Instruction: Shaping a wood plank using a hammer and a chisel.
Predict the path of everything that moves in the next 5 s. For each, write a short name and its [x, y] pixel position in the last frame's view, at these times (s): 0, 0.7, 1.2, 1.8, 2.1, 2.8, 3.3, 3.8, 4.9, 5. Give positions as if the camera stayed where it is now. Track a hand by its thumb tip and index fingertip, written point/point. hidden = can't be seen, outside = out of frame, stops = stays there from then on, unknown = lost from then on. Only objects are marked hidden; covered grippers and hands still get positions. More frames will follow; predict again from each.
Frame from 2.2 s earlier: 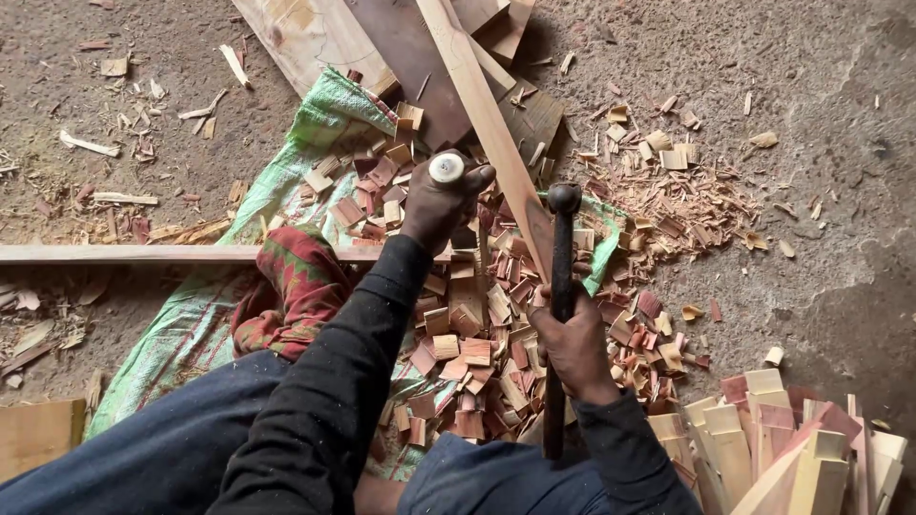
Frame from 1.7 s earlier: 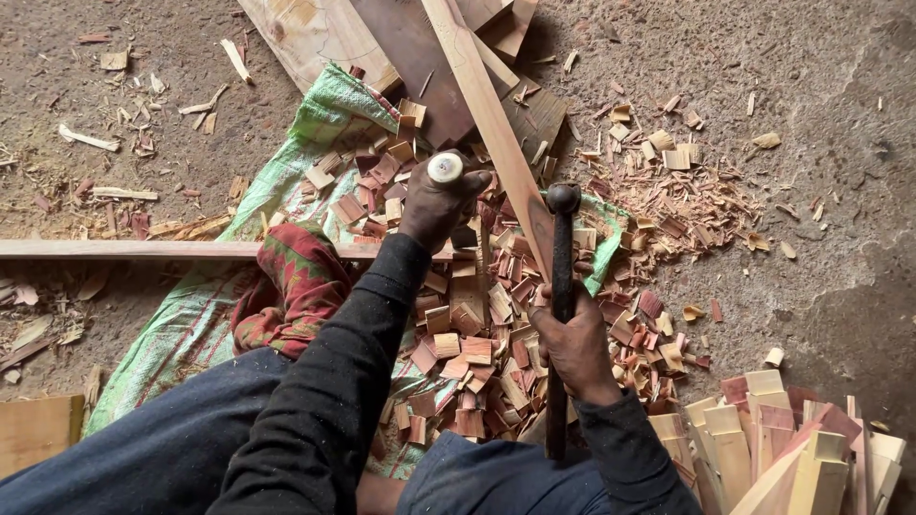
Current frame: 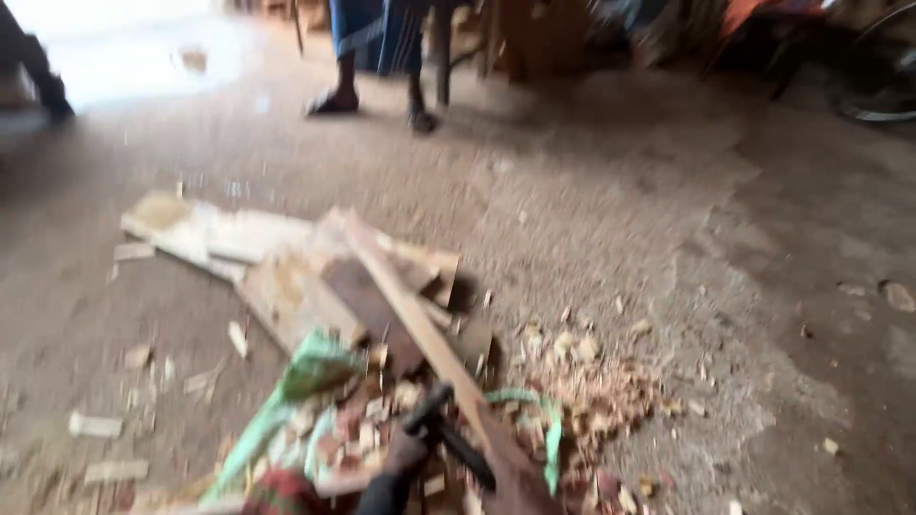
ball-peen hammer with dark handle: hidden outside outside outside outside outside outside outside [522, 468] [521, 469]
chisel with pale yellow handle: [412, 429] [412, 394] [432, 391] [423, 383] [380, 399] [328, 434] [326, 437] [329, 437] [410, 385] [412, 385]
narrow pale plank with notched ends: [215, 506] [215, 506] [215, 506] [215, 506] [215, 506] [211, 469] [216, 455] [198, 471] [228, 481] [228, 481]
left hand: [441, 423]/[438, 407] [438, 401]/[429, 402] [454, 401]/[446, 395] [450, 384]/[439, 381] [439, 411]/[436, 410] [391, 456]/[382, 459] [403, 444]/[384, 455] [394, 453]/[380, 464] [445, 378]/[434, 388] [446, 380]/[434, 391]

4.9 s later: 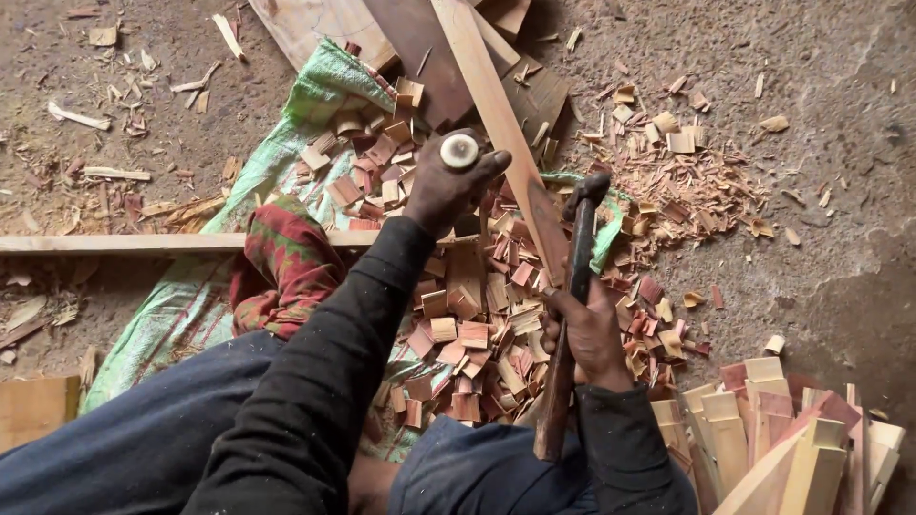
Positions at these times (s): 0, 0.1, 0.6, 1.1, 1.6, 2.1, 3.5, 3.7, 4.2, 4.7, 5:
ball-peen hammer with dark handle: [578, 275] [576, 275] [572, 278] [591, 260] [588, 231] [526, 255] [620, 261] [764, 249] [580, 276] stops
chisel with pale yellow handle: [459, 157] [462, 158] [474, 161] [489, 187] [494, 210] [483, 242] [472, 175] [485, 189] [462, 171] [455, 164] [456, 166]
left hand: [508, 156]/[489, 167] [509, 159]/[489, 171] [518, 165]/[494, 178] [522, 193]/[506, 194] [514, 229]/[516, 197] [506, 242]/[508, 221] [512, 182]/[494, 189] [521, 198]/[514, 189] [508, 165]/[492, 169] [498, 157]/[484, 170] [499, 160]/[485, 172]
right hand: [552, 292]/[565, 263] [547, 294]/[558, 268] [543, 298]/[557, 263] [557, 296]/[570, 266] [572, 295]/[589, 263] [545, 305]/[564, 249] [570, 296]/[591, 280] [601, 269]/[635, 228] [546, 305]/[571, 292] [545, 307]/[557, 293] [544, 307]/[555, 293]

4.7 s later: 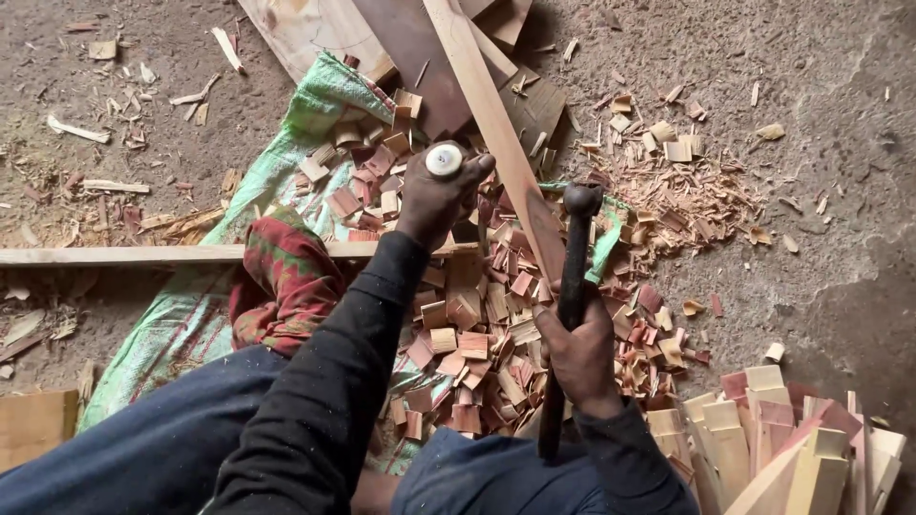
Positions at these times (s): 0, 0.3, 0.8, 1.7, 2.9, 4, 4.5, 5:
ball-peen hammer with dark handle: [572, 279] [571, 278] [566, 280] [563, 260] [563, 285] [562, 285] [568, 283] [585, 252]
chisel with pale yellow handle: [445, 167] [446, 169] [434, 164] [446, 193] [358, 225] [373, 209] [461, 191] [487, 230]
narrow pale plank with notched ends: [222, 255] [222, 255] [222, 255] [222, 255] [199, 256] [201, 251] [215, 252] [215, 252]
left hand: [488, 160]/[475, 173] [489, 162]/[476, 175] [469, 160]/[464, 166] [483, 198]/[475, 195] [426, 240]/[420, 233] [447, 228]/[428, 234] [505, 198]/[480, 180] [515, 252]/[510, 240]
right hand: [538, 309]/[550, 295] [537, 309]/[549, 295] [536, 307]/[547, 288] [552, 307]/[566, 278] [535, 295]/[542, 290] [536, 295]/[545, 283] [537, 292]/[548, 278] [555, 303]/[574, 282]

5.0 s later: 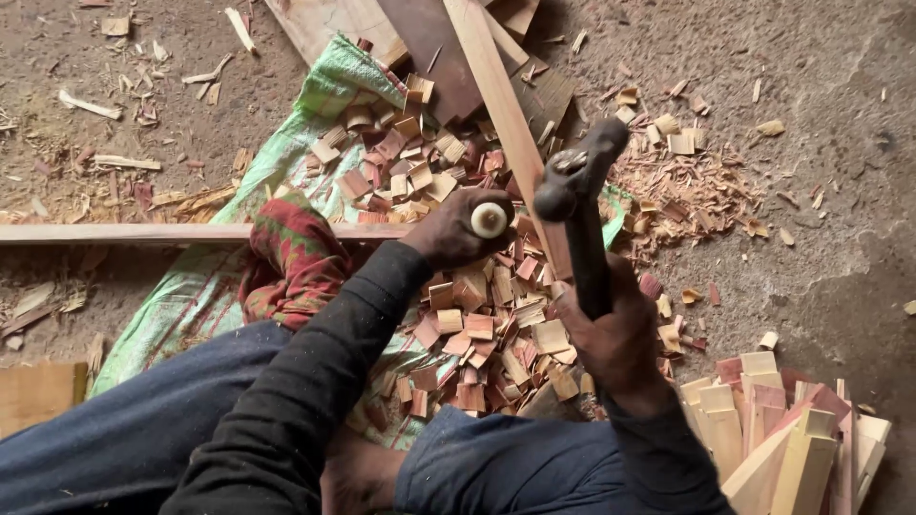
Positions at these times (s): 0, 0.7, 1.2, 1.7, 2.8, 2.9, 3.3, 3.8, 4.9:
ball-peen hammer with dark handle: [585, 243] [532, 241] [515, 246] [526, 239] [563, 239] [568, 239] [570, 257] [569, 254] [523, 323]
chisel with pale yellow handle: [488, 220] [477, 221] [467, 216] [476, 211] [460, 185] [446, 162] [344, 209] [349, 200] [358, 190]
narrow pale plank with notched ends: [229, 232] [229, 232] [229, 232] [229, 232] [229, 232] [229, 232] [215, 245] [208, 228] [184, 205]
left hand: [516, 243]/[511, 231] [510, 232]/[513, 204] [501, 233]/[499, 213] [506, 225]/[511, 184] [499, 202]/[496, 189] [496, 185]/[491, 175] [414, 235]/[408, 229] [410, 235]/[402, 237] [431, 197]/[425, 199]
right hand: [554, 293]/[573, 272] [548, 295]/[561, 252] [545, 285]/[528, 251] [517, 283]/[543, 260] [540, 267]/[559, 252] [542, 266]/[559, 252] [535, 265]/[549, 261] [534, 266]/[545, 260] [504, 321]/[517, 305]

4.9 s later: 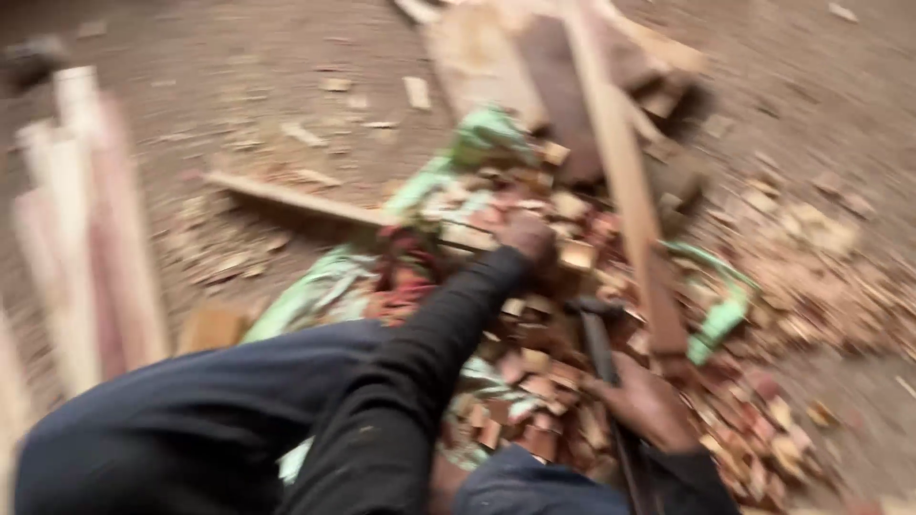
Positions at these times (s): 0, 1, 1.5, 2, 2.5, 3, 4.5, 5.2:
ball-peen hammer with dark handle: [608, 379] [631, 384] [631, 384] [631, 384] [631, 384] [631, 384] [631, 384] [607, 358]
chisel with pale yellow handle: [484, 233] [688, 328] [696, 347] [688, 338] [708, 336] [719, 333] [649, 336] [574, 197]
narrow pale plank with notched ends: [358, 215] [404, 208] [404, 213] [362, 129] [454, 50] [409, 225] [389, 242] [389, 242]
left hand: [547, 251]/[541, 252] [380, 204]/[367, 204] [406, 199]/[361, 217] [367, 135]/[345, 125] [478, 49]/[466, 56] [454, 252]/[449, 243] [547, 296]/[551, 284] [606, 213]/[594, 206]
right hand: [591, 375]/[609, 366] [667, 328]/[680, 312] [668, 340]/[684, 319] [664, 338]/[677, 322] [683, 324]/[701, 315] [694, 321]/[715, 313] [643, 328]/[646, 313] [585, 381]/[597, 362]

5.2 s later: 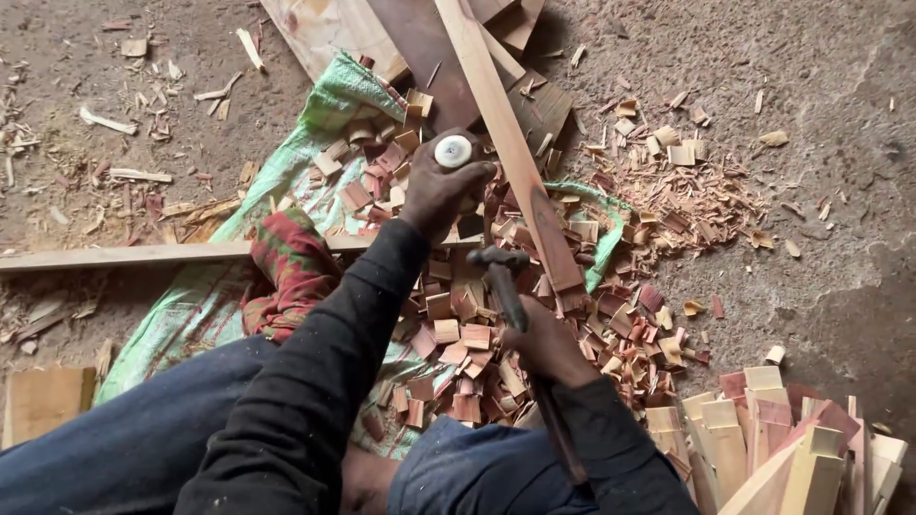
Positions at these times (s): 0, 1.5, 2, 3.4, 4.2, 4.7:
ball-peen hammer with dark handle: [518, 322] [528, 224] [563, 223] [573, 280] [587, 194] [503, 236]
chisel with pale yellow handle: [454, 156] [475, 191] [488, 210] [449, 165] [479, 185] [460, 220]
left hand: [490, 169]/[477, 163] [522, 210]/[520, 184] [515, 222]/[515, 201] [486, 159]/[479, 163] [510, 194]/[499, 174] [502, 220]/[497, 192]
right hand: [500, 341]/[507, 317] [564, 273]/[573, 203] [561, 287]/[574, 230] [541, 290]/[554, 281] [567, 258]/[580, 225] [556, 271]/[556, 206]

